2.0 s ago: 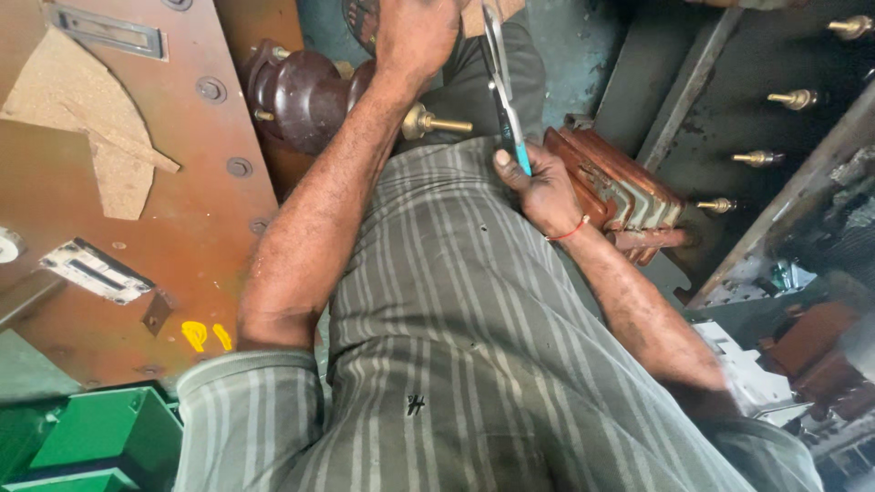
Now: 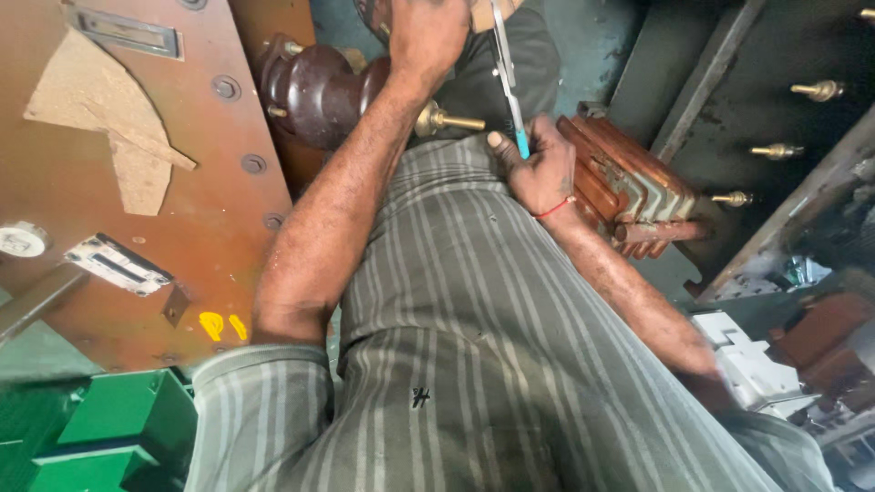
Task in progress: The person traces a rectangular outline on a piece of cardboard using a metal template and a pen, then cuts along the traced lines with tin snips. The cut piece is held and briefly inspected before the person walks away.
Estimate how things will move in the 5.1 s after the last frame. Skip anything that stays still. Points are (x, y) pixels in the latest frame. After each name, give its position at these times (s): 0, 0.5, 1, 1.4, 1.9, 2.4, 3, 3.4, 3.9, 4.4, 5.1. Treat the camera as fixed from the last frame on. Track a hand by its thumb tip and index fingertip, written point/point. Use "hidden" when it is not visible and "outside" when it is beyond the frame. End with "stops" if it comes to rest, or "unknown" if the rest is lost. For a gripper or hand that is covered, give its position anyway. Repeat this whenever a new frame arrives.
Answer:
rectangular cardboard gasket piece: hidden (505, 8) outside outside outside (220, 26) outside outside outside (304, 37) (342, 61)
tin snips with turquoise handles: (509, 82) (510, 81) (507, 71) (483, 71) (448, 64) (409, 86) (424, 77) (426, 78) (425, 78) (440, 92) (459, 108)
right hand: (493, 137)/(521, 147) (496, 137)/(501, 145) (488, 126)/(525, 136) (486, 155)/(495, 158) (476, 167)/(477, 163) (473, 155)/(457, 160) (504, 129)/(503, 159) (511, 128)/(482, 157) (505, 124)/(474, 153) (498, 165)/(485, 162) (484, 178)/(482, 161)

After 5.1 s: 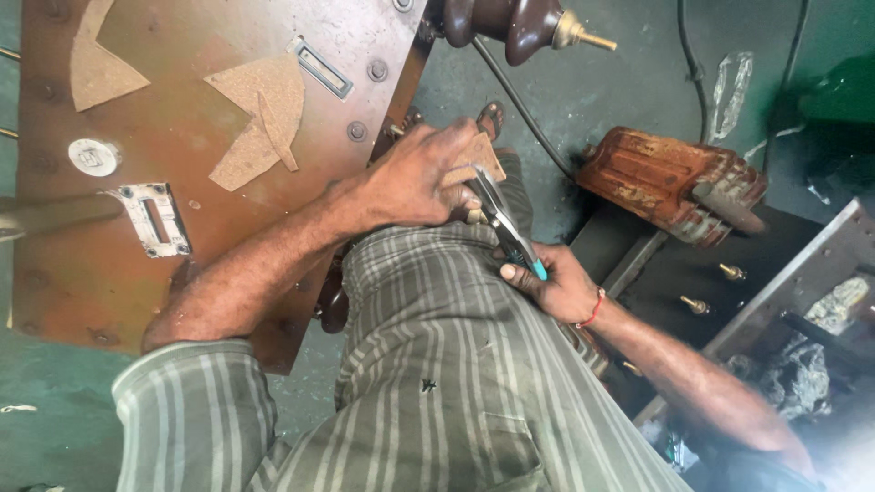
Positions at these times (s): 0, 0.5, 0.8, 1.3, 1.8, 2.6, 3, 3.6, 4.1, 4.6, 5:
rectangular cardboard gasket piece: (476, 161) (508, 182) (490, 165) (411, 101) (434, 101) (458, 164) (470, 178) (442, 185) (388, 155) (403, 191) (454, 196)
tin snips with turquoise handles: (503, 221) (598, 108) (637, 176) (534, 208) (487, 218) (486, 237) (488, 247) (471, 239) (489, 196) (455, 93) (495, 122)
narrow cardboard strip: hidden hidden hidden hidden hidden hidden hidden (418, 212) (354, 126) (343, 154) (249, 138)
left hand: (472, 199)/(469, 144) (484, 208)/(529, 108) (485, 145)/(462, 95) (436, 112)/(410, 72) (427, 144)/(445, 63) (441, 198)/(476, 152) (437, 215)/(493, 159) (420, 201)/(465, 149) (383, 130)/(407, 44) (364, 142)/(425, 132) (230, 133)/(251, 134)
right hand: (506, 274)/(504, 263) (518, 181)/(536, 156) (519, 199)/(549, 174) (511, 273)/(524, 264) (522, 298)/(505, 272) (514, 306)/(512, 299) (508, 315)/(485, 298) (473, 294)/(495, 310) (489, 259)/(505, 242) (403, 173)/(415, 129) (454, 181)/(468, 152)

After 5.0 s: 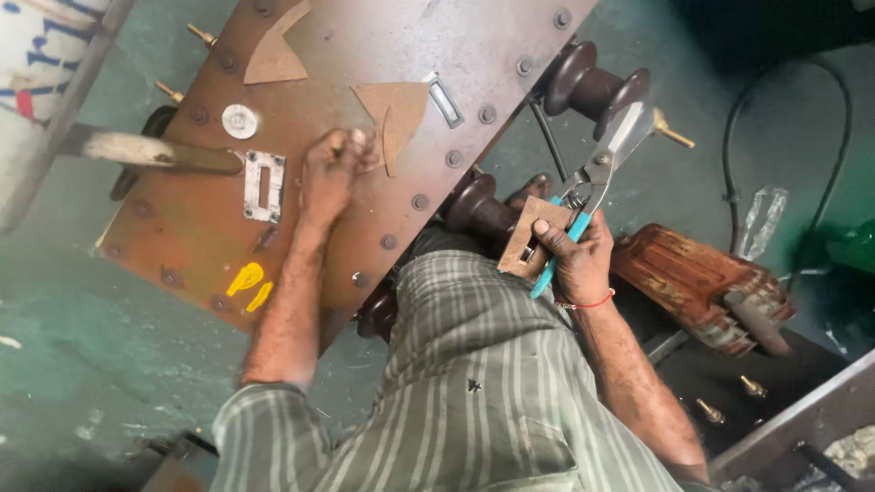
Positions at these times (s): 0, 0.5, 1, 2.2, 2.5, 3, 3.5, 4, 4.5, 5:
rectangular cardboard gasket piece: (535, 239) (440, 224) (349, 255) (450, 471) outside outside outside outside outside outside
tin snips with turquoise handles: (591, 184) (456, 160) (369, 144) (363, 145) (363, 145) (363, 145) (363, 145) hidden hidden hidden
small slotted metal template: (444, 102) (444, 102) (444, 102) (439, 81) (364, 225) (308, 273) (33, 480) hidden hidden hidden
narrow cardboard strip: (366, 148) (320, 177) (320, 177) (320, 177) (320, 177) (320, 177) (320, 177) hidden hidden hidden
left hand: (354, 139)/(368, 145) (420, 219)/(386, 187) (343, 241)/(339, 231) (445, 467)/(433, 459) outside outside outside outside outside outside
right hand: (539, 226)/(557, 204) (442, 207)/(444, 190) (363, 166)/(362, 164) (424, 85)/(439, 30) (362, 220)/(333, 189) (320, 302)/(305, 291) outside/(21, 475) outside outside outside

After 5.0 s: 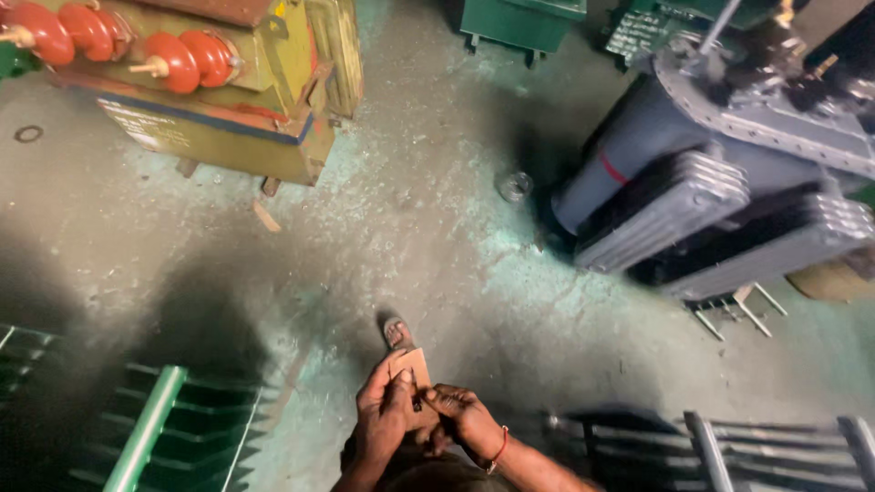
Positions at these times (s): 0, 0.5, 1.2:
rectangular cardboard gasket piece: (413, 388) (435, 135) outside
left hand: (404, 374)/(405, 351) (435, 112)/(434, 113) outside
right hand: (431, 392)/(418, 403) (448, 142)/(440, 156) outside

